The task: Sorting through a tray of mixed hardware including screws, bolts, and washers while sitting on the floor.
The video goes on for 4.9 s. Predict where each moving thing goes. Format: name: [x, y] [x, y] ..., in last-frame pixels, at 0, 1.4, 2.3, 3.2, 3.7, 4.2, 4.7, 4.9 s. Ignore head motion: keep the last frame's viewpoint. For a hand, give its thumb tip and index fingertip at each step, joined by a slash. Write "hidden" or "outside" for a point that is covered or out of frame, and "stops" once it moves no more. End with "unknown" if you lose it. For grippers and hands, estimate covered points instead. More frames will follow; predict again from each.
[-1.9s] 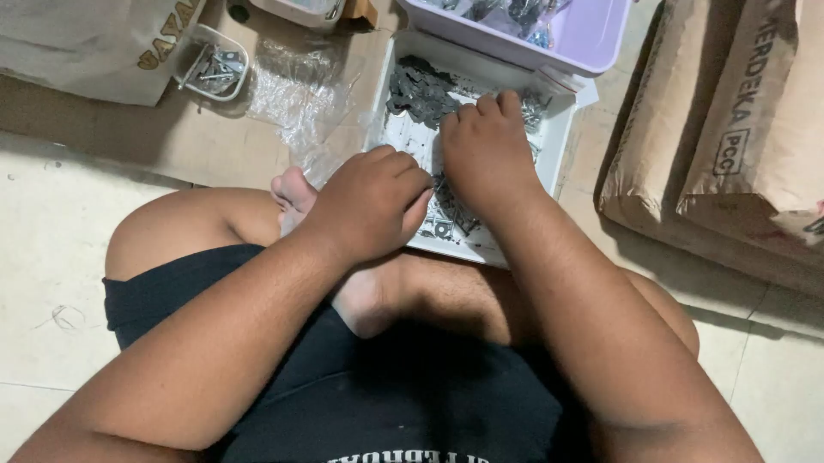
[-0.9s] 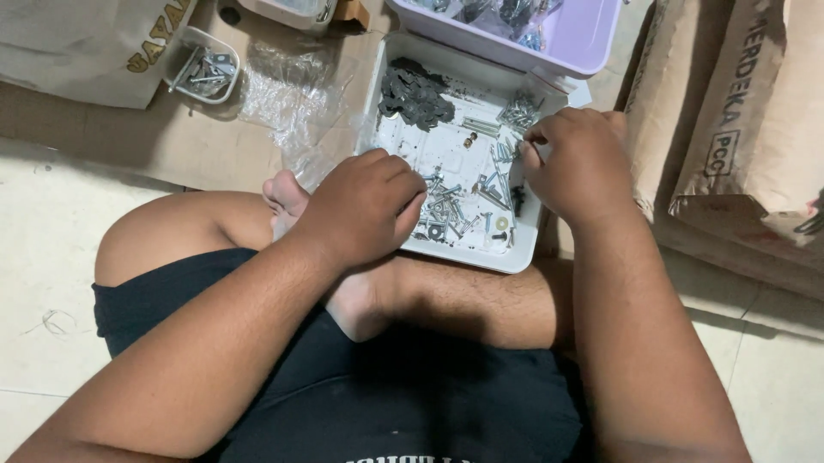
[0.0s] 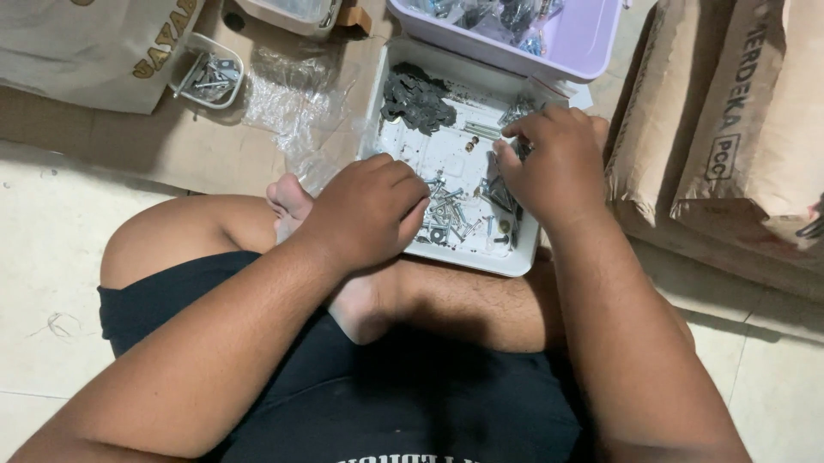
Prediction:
thin silver screw: hidden hidden hidden hidden [394, 147] [413, 165] [439, 189] [445, 185]
left hand: [426, 198]/[417, 195] [428, 202]/[418, 203] [445, 219]/[428, 198] [393, 169]/[416, 151] [387, 144]/[386, 127] [405, 170]/[409, 158] [435, 198]/[440, 181] [435, 190]/[438, 178]
right hand: [507, 147]/[510, 137] [428, 110]/[431, 99] [464, 210]/[460, 179] [462, 212]/[461, 189] [455, 211]/[456, 201] [449, 209]/[448, 204] [453, 204]/[452, 196] [457, 199]/[455, 191]

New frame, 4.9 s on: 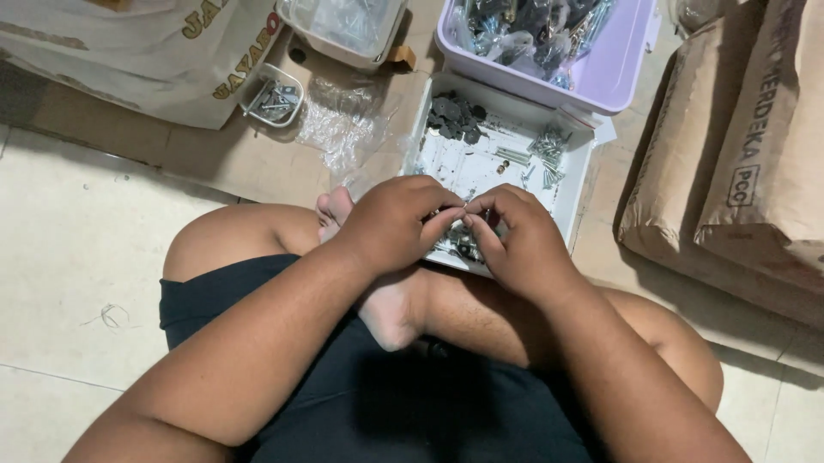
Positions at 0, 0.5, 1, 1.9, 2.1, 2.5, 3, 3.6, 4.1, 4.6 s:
clear rectangular plastic container: [342, 26] [377, 5] [341, 5] [348, 90] [356, 138] stops
thin silver screw: [463, 208] [418, 149] [413, 158] [377, 119] [380, 127] [392, 72] hidden hidden hidden hidden
left hand: [454, 212]/[457, 202] [408, 158]/[408, 154] [398, 155]/[407, 163] [367, 118]/[366, 121] [371, 123]/[370, 120] [381, 81]/[383, 70] [383, 109]/[382, 90] [425, 167]/[432, 132] [422, 176]/[420, 148] [420, 183]/[427, 142]
right hand: [473, 222]/[472, 215] [424, 89]/[401, 74] [388, 120]/[381, 86] [366, 202]/[377, 197] [390, 156]/[392, 136] [401, 86]/[398, 76] [444, 128]/[444, 104] [541, 222]/[541, 200] [546, 225]/[549, 206] [544, 216]/[546, 199]

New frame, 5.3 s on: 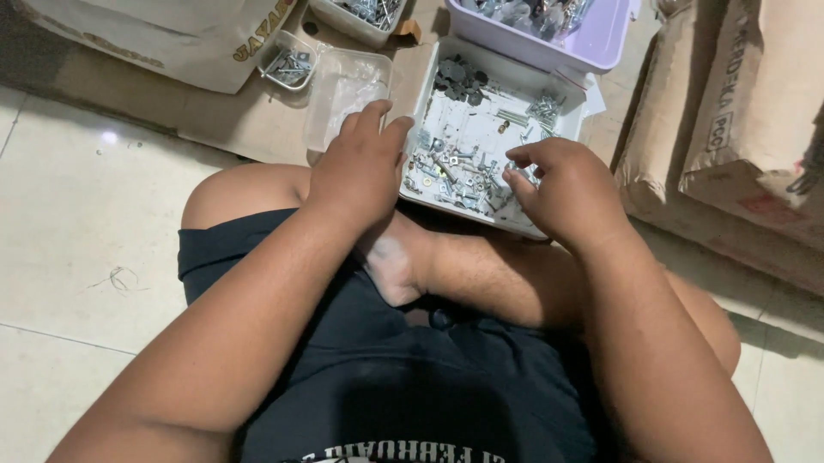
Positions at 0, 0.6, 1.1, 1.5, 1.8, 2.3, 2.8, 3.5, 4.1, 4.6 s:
left hand: [396, 157]/[403, 123] [384, 151]/[387, 103] [386, 157]/[380, 134] [385, 152]/[379, 136] [400, 170]/[404, 156] [403, 188]/[400, 181] [458, 248]/[443, 203] [458, 250]/[450, 196] [459, 242]/[441, 201] [458, 237]/[434, 208]
right hand: [515, 175]/[516, 155] [441, 207]/[432, 187] [435, 211]/[420, 184] [448, 203]/[442, 179] [446, 212]/[444, 193] [477, 210]/[477, 196] [487, 214]/[485, 185] [512, 208]/[499, 179] [501, 220]/[499, 204] [497, 219]/[491, 206]

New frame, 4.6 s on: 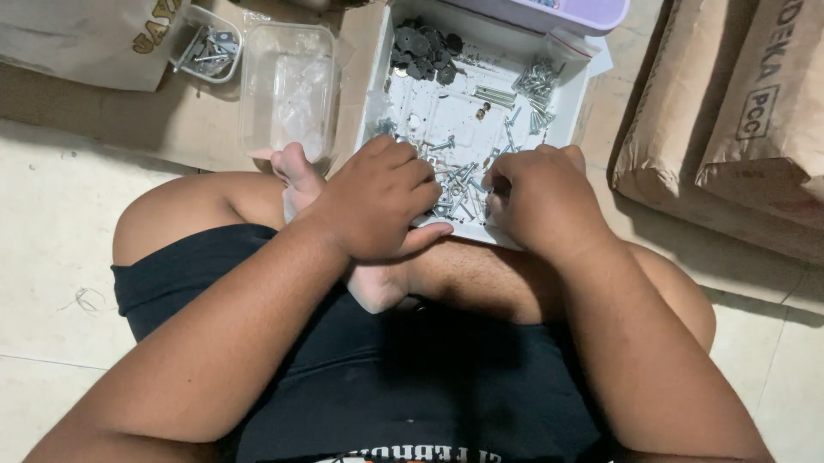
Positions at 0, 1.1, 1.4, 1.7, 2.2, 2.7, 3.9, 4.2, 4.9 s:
bluish silver screw: hidden [462, 179] [462, 174] [449, 183] [455, 176] [443, 183] [401, 114] [390, 97] [390, 97]
left hand: [456, 227]/[430, 194] [447, 212]/[431, 195] [449, 200]/[448, 173] [454, 205]/[448, 166] [450, 201]/[449, 167] [452, 206]/[445, 169] [426, 157]/[402, 134] [407, 159]/[403, 137] [424, 183]/[415, 165]
right hand: [500, 202]/[494, 187] [479, 192]/[477, 173] [472, 186]/[488, 165] [455, 195]/[472, 171] [459, 193]/[471, 166] [457, 199]/[458, 179] [475, 140]/[475, 122] [512, 184]/[509, 163] [453, 160]/[452, 154]

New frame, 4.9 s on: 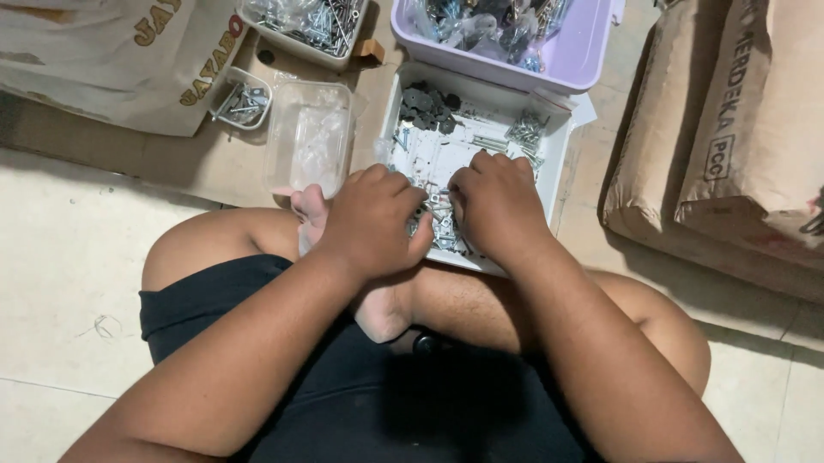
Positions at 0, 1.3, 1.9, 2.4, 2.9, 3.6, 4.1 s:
bluish silver screw: [452, 193] [444, 171] hidden hidden hidden hidden hidden
left hand: [431, 213]/[423, 197] [438, 199]/[419, 172] [437, 204]/[427, 188] [452, 230]/[441, 206] [467, 268]/[444, 216] [463, 263]/[441, 221] [463, 261]/[438, 226]
right hand: [457, 193]/[456, 188] [457, 169]/[453, 156] unknown

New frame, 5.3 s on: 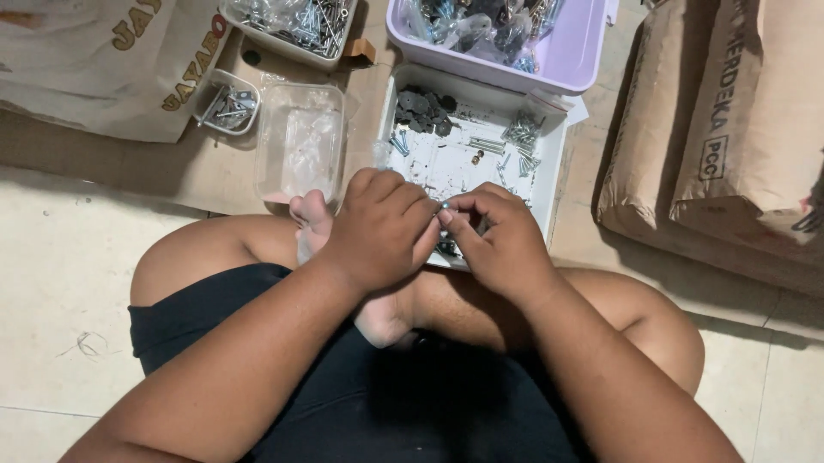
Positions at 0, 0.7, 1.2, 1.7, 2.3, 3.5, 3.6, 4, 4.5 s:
bluish silver screw: [442, 208] [417, 143] hidden hidden hidden hidden hidden hidden hidden
left hand: [447, 214]/[434, 204] [434, 212]/[411, 172] [465, 236]/[449, 194] [471, 266]/[468, 217] [467, 199]/[464, 186] [427, 200]/[409, 179] [424, 200]/[406, 179] [442, 210]/[406, 158] [449, 203]/[395, 156]
right hand: [449, 216]/[446, 211] [428, 151]/[429, 151] [515, 185]/[517, 173] [480, 215]/[478, 198] [481, 197]/[480, 184] [496, 190]/[494, 171] [508, 187]/[506, 168] [503, 195]/[502, 178] [500, 200]/[501, 182]

